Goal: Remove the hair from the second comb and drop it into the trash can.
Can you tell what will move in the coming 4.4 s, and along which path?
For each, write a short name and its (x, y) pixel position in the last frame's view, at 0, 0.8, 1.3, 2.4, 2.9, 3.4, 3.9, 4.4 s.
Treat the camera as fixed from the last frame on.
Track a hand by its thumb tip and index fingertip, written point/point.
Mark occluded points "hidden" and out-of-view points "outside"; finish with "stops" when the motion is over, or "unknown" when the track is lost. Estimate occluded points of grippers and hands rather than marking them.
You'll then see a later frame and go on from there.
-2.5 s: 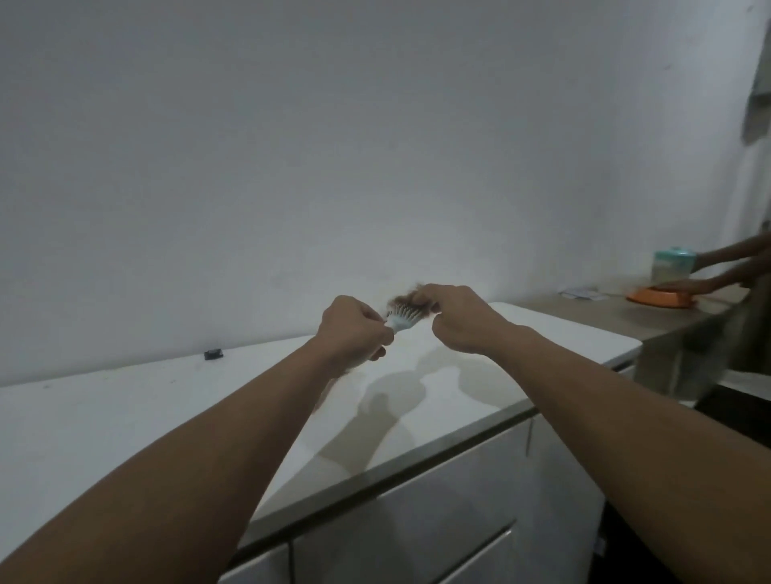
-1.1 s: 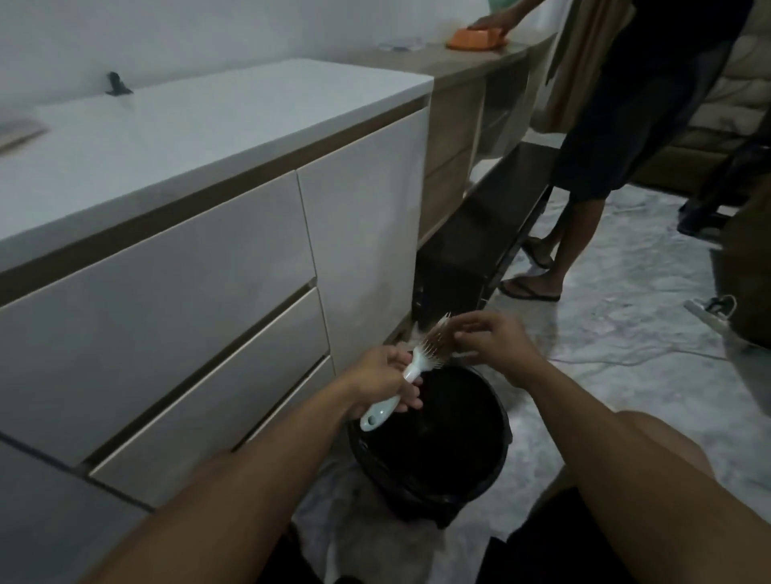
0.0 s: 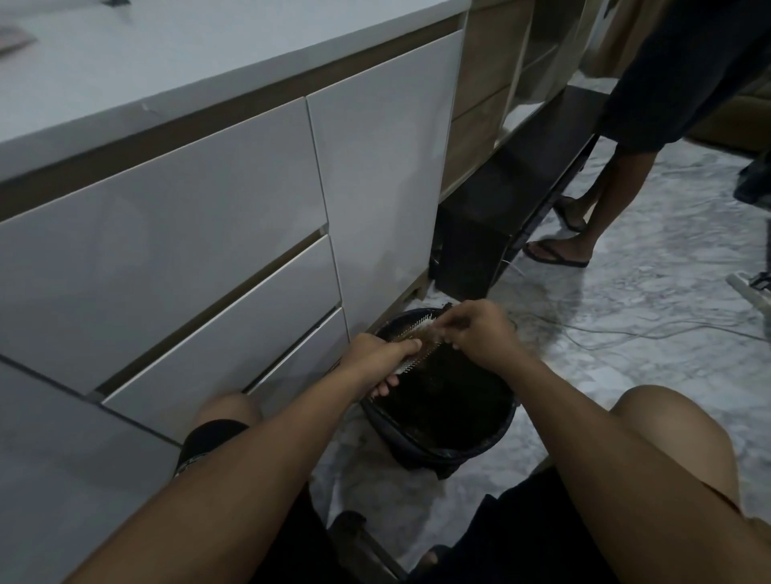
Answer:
left hand: (419, 342)/(403, 368) (418, 341)/(410, 367) (415, 337)/(407, 362) (414, 338)/(409, 363) (414, 343)/(409, 361) (410, 344)/(405, 363) (409, 340)/(405, 360) (403, 341)/(397, 359)
right hand: (442, 331)/(434, 324) (455, 317)/(449, 314) (434, 340)/(431, 325) (459, 311)/(455, 306) (441, 322)/(434, 319) (431, 340)/(422, 309) (432, 336)/(443, 308) (470, 324)/(457, 314)

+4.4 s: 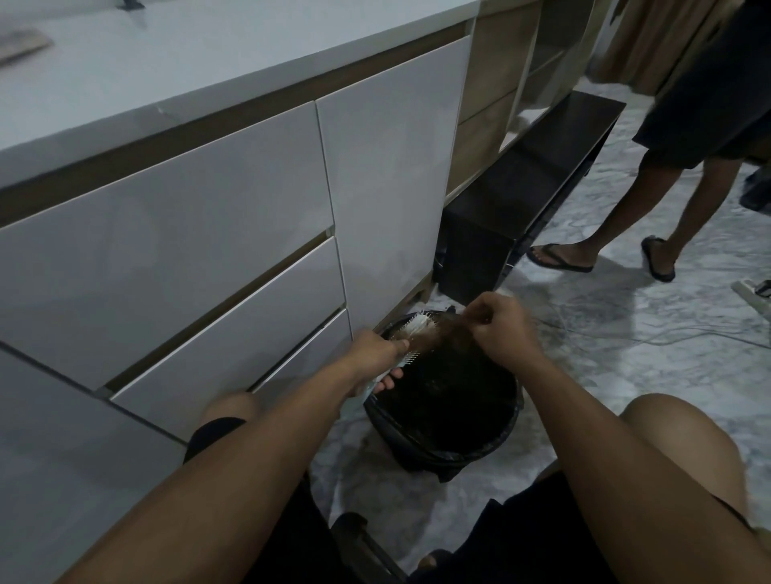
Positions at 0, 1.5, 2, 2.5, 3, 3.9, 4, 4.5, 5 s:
pale mint hairbrush: (399, 360) (404, 339) (409, 332) (408, 329) (409, 342) (406, 355) (403, 359) (398, 360) (396, 355)
clump of brown hair: (441, 330) (428, 339) (433, 341) (436, 341) (426, 335) (440, 341) (444, 342) (434, 337) (436, 337)
left hand: (406, 343)/(400, 360) (418, 332)/(398, 360) (416, 332)/(395, 363) (426, 327)/(393, 351) (415, 332)/(402, 354) (419, 340)/(410, 356) (420, 341)/(413, 358) (420, 321)/(419, 356) (405, 329)/(412, 351)
right hand: (474, 327)/(461, 316) (426, 348)/(423, 328) (446, 332)/(444, 331) (455, 335)/(452, 332) (431, 340)/(428, 328) (462, 329)/(454, 327) (467, 329)/(455, 328) (437, 337)/(432, 329) (445, 338)/(440, 314)

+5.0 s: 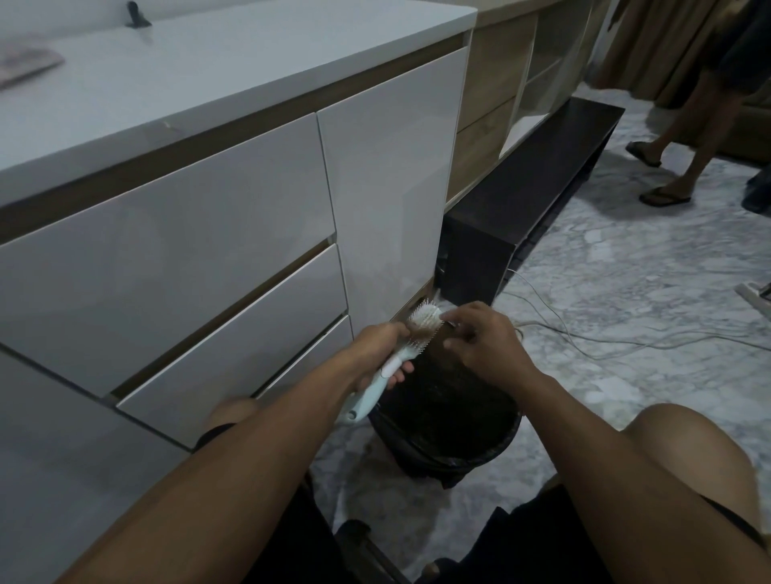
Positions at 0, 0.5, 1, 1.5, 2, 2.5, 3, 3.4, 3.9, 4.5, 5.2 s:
pale mint hairbrush: (398, 360) (399, 362) (404, 365) (406, 364) (409, 359) (408, 361) (410, 364) (416, 358) (413, 358) (412, 360) (400, 369)
clump of brown hair: (437, 342) (451, 345) (435, 340) (433, 335) (450, 342) (449, 350) (449, 358) (463, 348) (451, 355) (452, 357) (470, 348)
left hand: (406, 334)/(414, 356) (403, 341)/(412, 358) (417, 322)/(424, 358) (416, 340)/(423, 356) (412, 355)/(419, 358) (408, 355)/(414, 362) (416, 354)/(423, 361) (419, 349)/(425, 355) (413, 350)/(416, 357) (413, 351)/(421, 355) (398, 364)/(405, 367)
right hand: (447, 344)/(441, 319) (462, 321)/(459, 318) (442, 336)/(437, 331) (426, 343)/(426, 311) (456, 323)/(453, 314) (451, 326)/(442, 323) (439, 334)/(438, 326) (482, 318)/(473, 312) (446, 332)/(441, 328) (448, 331)/(448, 313) (489, 327)/(478, 325)

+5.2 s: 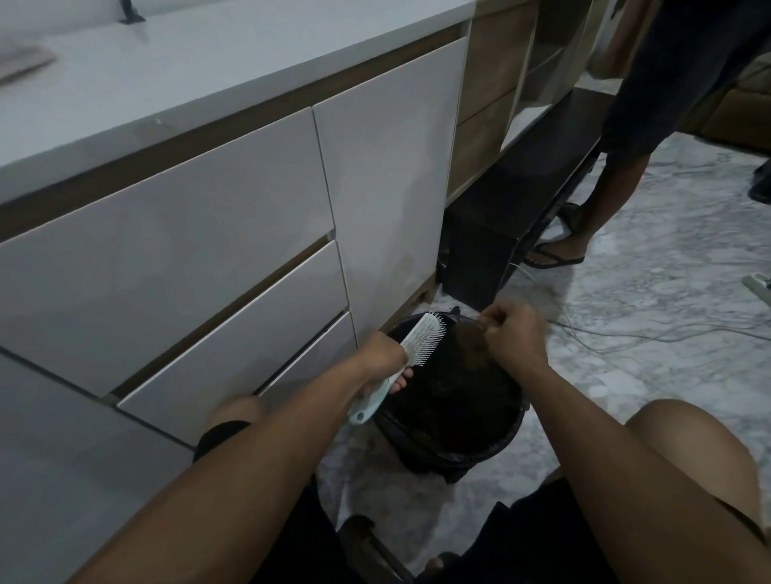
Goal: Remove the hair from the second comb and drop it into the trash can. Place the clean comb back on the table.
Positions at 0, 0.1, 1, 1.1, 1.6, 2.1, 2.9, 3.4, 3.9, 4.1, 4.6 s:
pale mint hairbrush: (401, 365) (404, 366) (401, 362) (402, 364) (397, 360) (405, 362) (409, 359) (405, 330) (334, 202) (262, 128) outside
clump of brown hair: (471, 343) (471, 342) (474, 361) (474, 363) (469, 360) hidden hidden hidden hidden hidden hidden
left hand: (399, 360)/(406, 363) (404, 360)/(409, 364) (397, 358)/(401, 362) (398, 358)/(402, 362) (392, 355)/(397, 360) (405, 356)/(407, 359) (414, 357)/(415, 360) (408, 339)/(403, 340) (331, 217)/(324, 208) (256, 136)/(248, 123) outside
right hand: (490, 322)/(479, 320) (484, 324)/(476, 320) (490, 341)/(477, 343) (490, 341)/(477, 342) (483, 339)/(474, 341) (461, 350)/(461, 320) (455, 317)/(453, 318) (449, 289)/(453, 295) (392, 148)/(399, 148) (312, 65)/(331, 42) outside

